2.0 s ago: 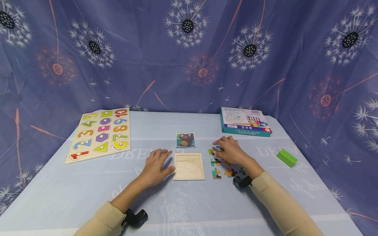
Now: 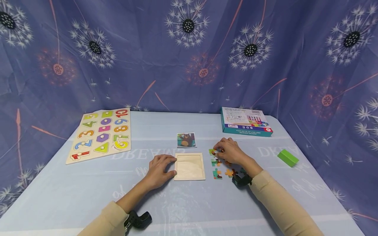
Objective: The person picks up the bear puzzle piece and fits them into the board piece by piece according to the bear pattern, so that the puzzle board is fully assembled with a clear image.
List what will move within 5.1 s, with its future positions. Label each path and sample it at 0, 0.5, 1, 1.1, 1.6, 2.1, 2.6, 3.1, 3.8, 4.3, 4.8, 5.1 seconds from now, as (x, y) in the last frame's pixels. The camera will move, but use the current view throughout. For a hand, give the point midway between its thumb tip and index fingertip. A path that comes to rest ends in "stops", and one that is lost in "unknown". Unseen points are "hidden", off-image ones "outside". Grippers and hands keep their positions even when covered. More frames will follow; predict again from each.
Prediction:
green corner puzzle piece: (213, 152) (208, 151) (193, 157) (189, 158) (182, 159) stops
right hand: (215, 154) (211, 152) (194, 158) (191, 160) (184, 161) (183, 161) (183, 161) (183, 161) (188, 156) (213, 149) (226, 150) (227, 151)

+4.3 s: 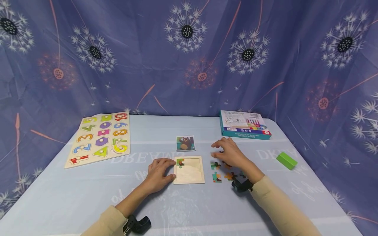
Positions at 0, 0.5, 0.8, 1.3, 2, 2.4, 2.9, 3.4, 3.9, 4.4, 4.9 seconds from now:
brown bear-face puzzle piece: (224, 153) (224, 153) (224, 153) (223, 154) (224, 154) (224, 154) (223, 152) (211, 154) (197, 158) (190, 161) (188, 161)
right hand: (212, 152) (225, 153) (227, 154) (227, 155) (226, 155) (227, 156) (225, 154) (214, 156) (199, 160) (191, 163) (190, 164)

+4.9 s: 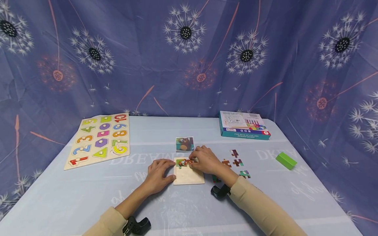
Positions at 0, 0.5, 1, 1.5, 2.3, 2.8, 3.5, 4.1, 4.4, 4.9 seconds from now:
right hand: (189, 165) (189, 165) (189, 165) (189, 165) (189, 165) (189, 165) (189, 165) (190, 164) (197, 158) (220, 153)

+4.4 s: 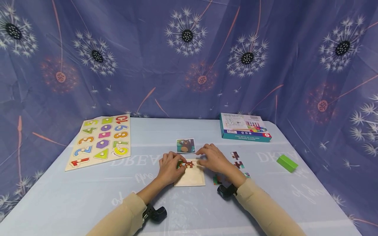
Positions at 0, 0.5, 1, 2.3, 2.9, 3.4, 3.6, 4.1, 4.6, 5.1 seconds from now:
dark maroon corner puzzle piece: (235, 155) (235, 155) (235, 155) (235, 155) (235, 155) (231, 155) (225, 156) (210, 160) (199, 162) (196, 164)
right hand: (197, 160) (221, 155) (236, 155) (239, 156) (239, 156) (234, 156) (228, 158) (213, 162) (201, 165) (198, 166)

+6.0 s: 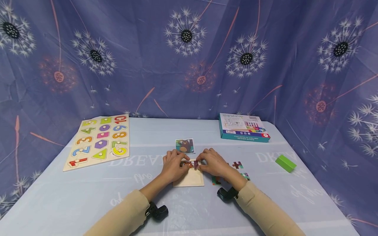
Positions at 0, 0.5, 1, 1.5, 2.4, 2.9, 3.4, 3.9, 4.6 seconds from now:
left hand: (189, 164) (192, 165) (193, 165) (192, 166) (192, 166) (186, 166) (174, 173) (174, 175) (175, 176)

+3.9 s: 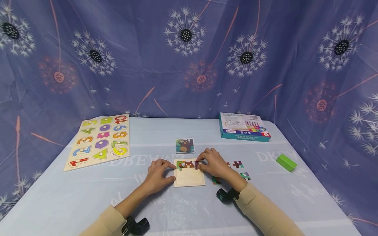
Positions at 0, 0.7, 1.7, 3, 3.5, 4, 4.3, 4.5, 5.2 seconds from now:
teal edge puzzle piece: hidden hidden (214, 167) (214, 167) (207, 167) (192, 170) (186, 171) (183, 171) (180, 172)
right hand: (198, 166) (199, 163) (218, 168) (217, 169) (210, 168) (195, 171) (189, 172) (187, 173) (182, 174)

